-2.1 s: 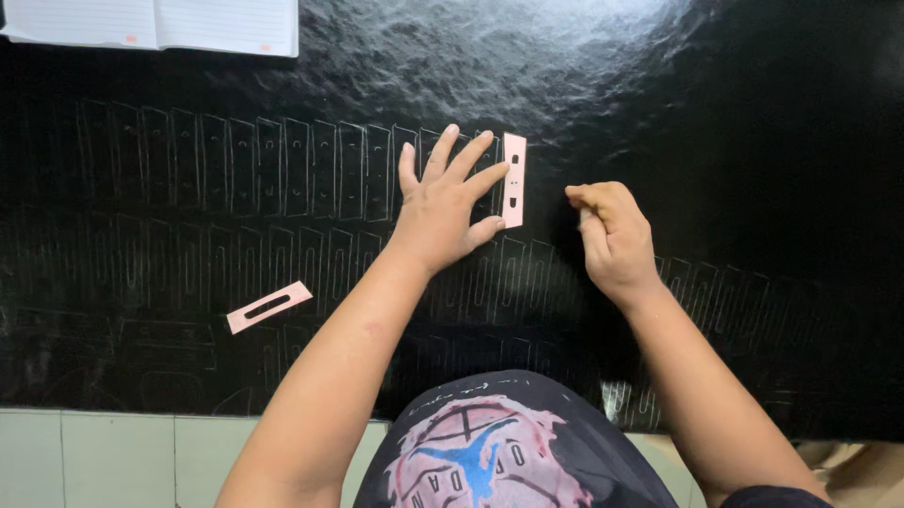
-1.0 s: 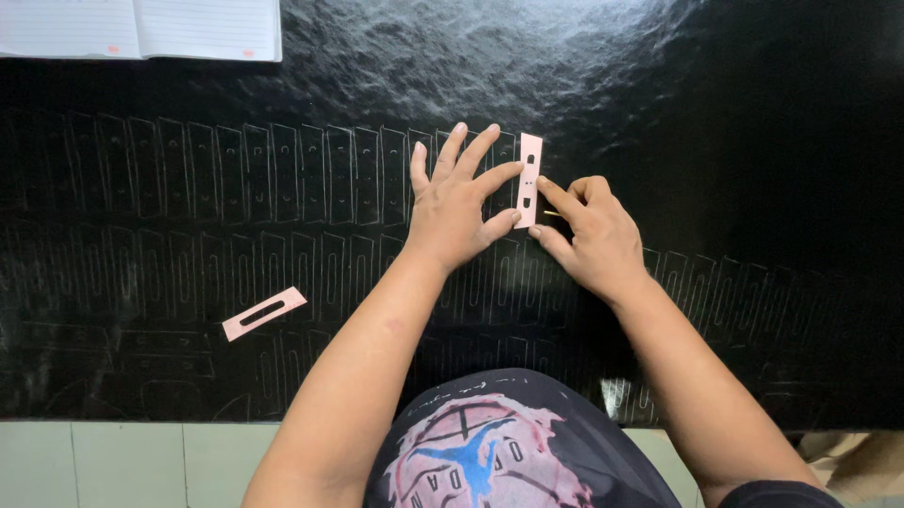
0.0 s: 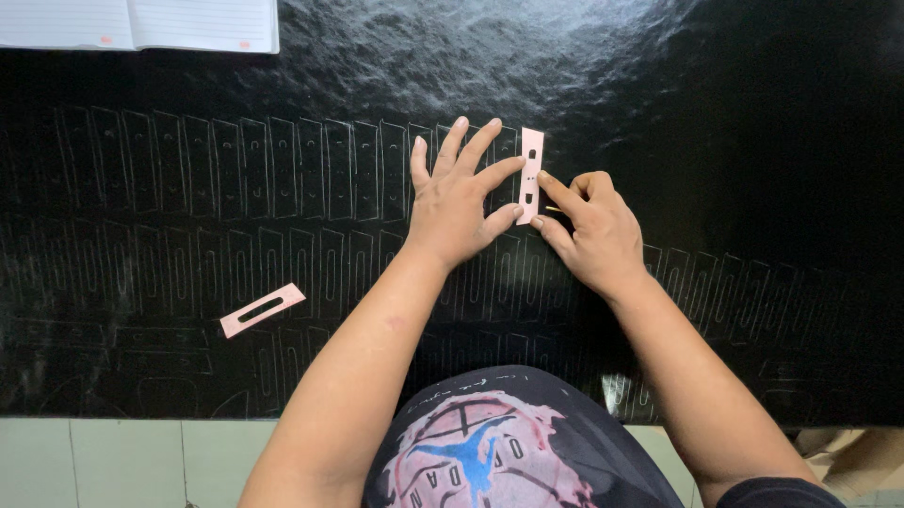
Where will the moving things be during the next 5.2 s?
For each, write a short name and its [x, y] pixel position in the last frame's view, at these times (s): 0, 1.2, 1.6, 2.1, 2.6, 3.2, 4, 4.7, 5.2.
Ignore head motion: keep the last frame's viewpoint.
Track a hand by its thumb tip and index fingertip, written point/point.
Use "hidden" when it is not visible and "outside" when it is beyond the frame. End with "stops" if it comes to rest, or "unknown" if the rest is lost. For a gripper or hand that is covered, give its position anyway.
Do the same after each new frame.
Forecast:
thin gold marking pen: [554, 209] hidden [546, 130] [543, 216] [530, 228] [528, 183] [537, 199] [543, 153] [541, 152]
left hand: [520, 216]/[522, 162] [514, 218]/[521, 196] [512, 213]/[525, 188] [513, 211]/[521, 191] [503, 212]/[518, 198] [519, 220]/[524, 172] [516, 222]/[524, 181] [515, 223]/[519, 191] [516, 222]/[518, 193]
right hand: [536, 223]/[542, 176] [525, 123]/[526, 118] [548, 124]/[553, 120] [547, 220]/[552, 213] [534, 235]/[536, 226] [529, 191]/[529, 183] [541, 197]/[543, 193] [546, 154]/[549, 150] [541, 150]/[543, 148]

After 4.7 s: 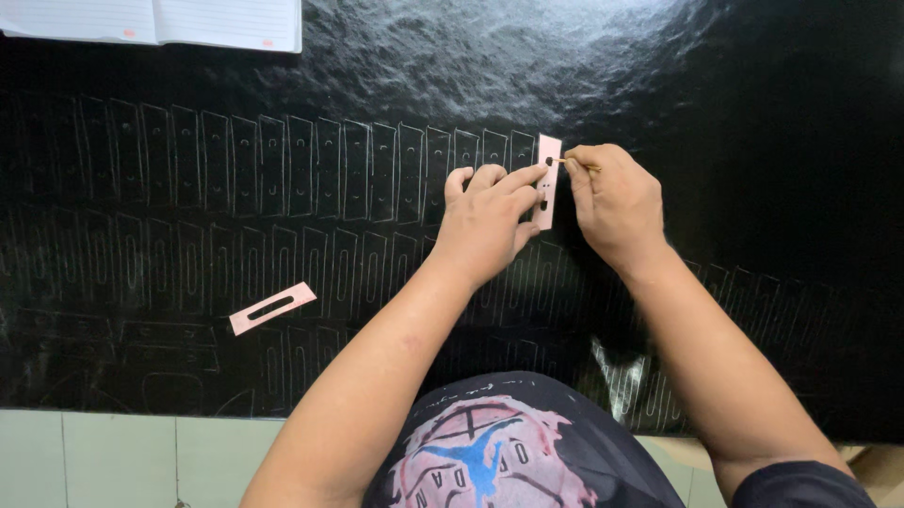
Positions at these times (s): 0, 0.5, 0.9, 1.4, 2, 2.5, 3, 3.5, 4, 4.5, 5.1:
pink card template with two small holes: [547, 182] [546, 183] [548, 187] [548, 187] [548, 187] [548, 187] [548, 187] [568, 187] stops
thin gold marking pen: [566, 161] [564, 160] [651, 254] [750, 361] [759, 367] [768, 356] [760, 345] [659, 263] [615, 236] stops
left hand: [534, 230]/[539, 198] [534, 229]/[538, 200] [520, 270]/[537, 225] [421, 389]/[408, 351] [420, 392]/[406, 350] [429, 384]/[415, 341] [503, 313]/[493, 271] [588, 236]/[609, 196] [579, 214]/[594, 175] [584, 228]/[596, 177] [583, 217]/[595, 174]
right hand: [569, 162]/[573, 158] [564, 158]/[566, 156] [652, 213]/[639, 198] [743, 357]/[759, 335] [745, 364]/[769, 342] [759, 356]/[780, 334] [747, 342]/[767, 320] [654, 265]/[665, 241] [602, 230]/[610, 193] stops

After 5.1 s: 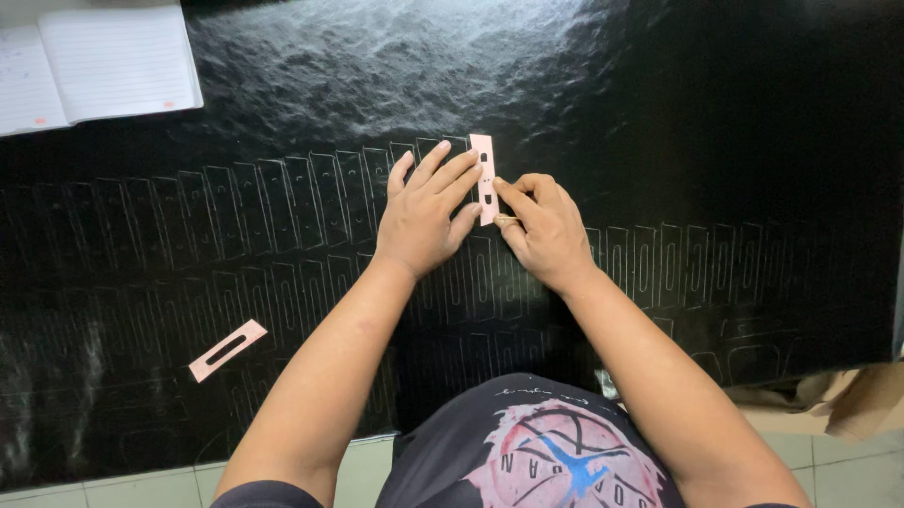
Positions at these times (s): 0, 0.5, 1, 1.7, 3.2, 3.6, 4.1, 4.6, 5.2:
thin gold marking pen: [508, 217] [507, 216] [498, 156] hidden [484, 224] [481, 211] [492, 195] [492, 177] [492, 151]
left hand: [480, 208]/[481, 165] [479, 206]/[479, 166] [480, 217]/[484, 179] [472, 216]/[474, 183] [464, 209]/[475, 191] [478, 226]/[471, 192] [475, 218]/[469, 161] [476, 218]/[470, 189] [474, 215]/[471, 188]
right hand: [497, 218]/[494, 180] [494, 216]/[491, 178] [502, 168]/[498, 163] [453, 134]/[454, 130] [493, 233]/[490, 225] [482, 223]/[481, 212] [489, 200]/[491, 195] [496, 181]/[494, 175] [494, 154]/[492, 149]

